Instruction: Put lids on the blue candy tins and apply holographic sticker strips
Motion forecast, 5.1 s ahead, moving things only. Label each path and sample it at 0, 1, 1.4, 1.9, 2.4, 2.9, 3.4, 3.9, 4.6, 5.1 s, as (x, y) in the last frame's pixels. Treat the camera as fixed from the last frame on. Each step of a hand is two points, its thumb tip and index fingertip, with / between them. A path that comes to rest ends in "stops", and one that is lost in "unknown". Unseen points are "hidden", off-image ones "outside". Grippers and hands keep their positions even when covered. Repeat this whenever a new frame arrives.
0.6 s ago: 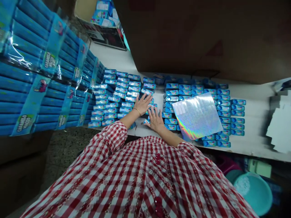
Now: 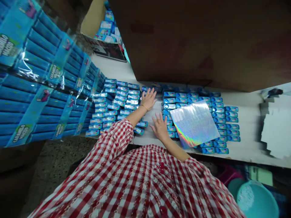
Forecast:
holographic sticker strip: hidden (180, 107) (192, 115) (172, 126) (163, 123) (165, 122) stops
left hand: (156, 100)/(156, 92) (179, 109)/(178, 110) (183, 106)/(182, 106) (169, 126)/(167, 121) (157, 120)/(158, 118) (158, 120)/(159, 118) (160, 121)/(162, 114) (183, 109)/(182, 107) stops
right hand: (151, 125)/(151, 117) (183, 110)/(180, 107) (197, 117)/(194, 117) (178, 126)/(177, 127) (169, 123)/(168, 125) (169, 123)/(169, 122) (182, 123)/(178, 118) (188, 108)/(185, 105) (194, 110)/(191, 110) (190, 111)/(187, 110)

